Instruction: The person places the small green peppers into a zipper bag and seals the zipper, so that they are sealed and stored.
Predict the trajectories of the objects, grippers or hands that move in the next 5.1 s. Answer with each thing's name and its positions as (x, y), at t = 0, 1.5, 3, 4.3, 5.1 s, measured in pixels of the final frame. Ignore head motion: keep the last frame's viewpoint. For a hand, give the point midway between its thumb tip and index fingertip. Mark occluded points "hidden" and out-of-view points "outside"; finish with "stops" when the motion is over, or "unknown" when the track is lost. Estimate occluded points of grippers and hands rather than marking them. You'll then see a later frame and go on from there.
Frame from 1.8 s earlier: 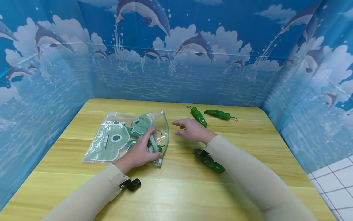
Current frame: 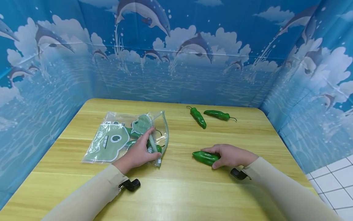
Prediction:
green pepper: (208, 158) (206, 157) (168, 133) (158, 135) (156, 136)
right hand: (211, 159) (209, 157) (176, 131) (165, 135) (166, 136)

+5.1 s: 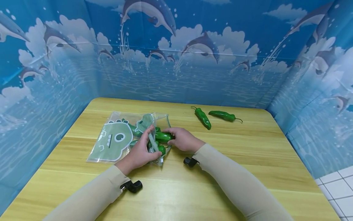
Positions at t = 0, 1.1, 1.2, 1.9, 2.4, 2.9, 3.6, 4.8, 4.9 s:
right hand: (170, 137) (169, 136) (168, 136) (167, 137) (174, 130) (191, 117) (204, 113) (207, 117) (208, 117)

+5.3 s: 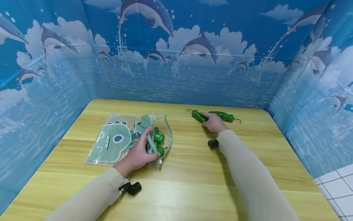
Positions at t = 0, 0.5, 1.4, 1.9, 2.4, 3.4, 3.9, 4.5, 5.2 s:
green pepper: (201, 117) (201, 118) (201, 118) (195, 118) (179, 127) (162, 131) (158, 131) stops
right hand: (206, 118) (207, 118) (208, 118) (203, 118) (188, 126) (173, 130) (167, 130) (162, 131) (167, 131)

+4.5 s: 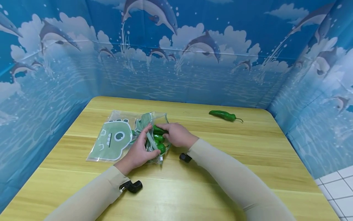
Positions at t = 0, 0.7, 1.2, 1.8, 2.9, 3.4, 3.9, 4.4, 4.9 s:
right hand: (165, 130) (169, 130) (168, 130) (167, 129) (193, 114) (223, 110) (230, 115) (232, 118) (232, 118)

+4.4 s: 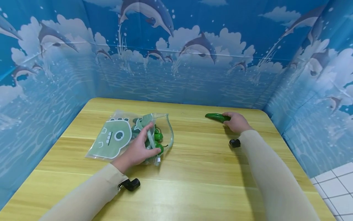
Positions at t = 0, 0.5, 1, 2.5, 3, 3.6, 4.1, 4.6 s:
green pepper: (219, 117) (219, 118) (219, 118) (198, 119) (185, 125) (171, 134) (169, 136) (165, 138)
left hand: (162, 134) (162, 137) (160, 133) (159, 130) (157, 129) stops
right hand: (228, 118) (229, 118) (229, 119) (209, 120) (196, 126) (186, 134) (182, 137) (176, 138)

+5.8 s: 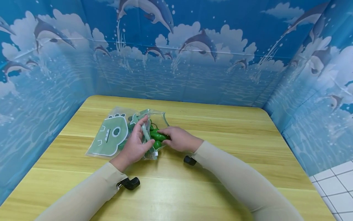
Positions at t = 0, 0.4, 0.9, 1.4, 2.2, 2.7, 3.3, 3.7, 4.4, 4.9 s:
right hand: (165, 137) (165, 137) (166, 135) (176, 142) (169, 138) (166, 137) (165, 137) (169, 134) (164, 136) (172, 131)

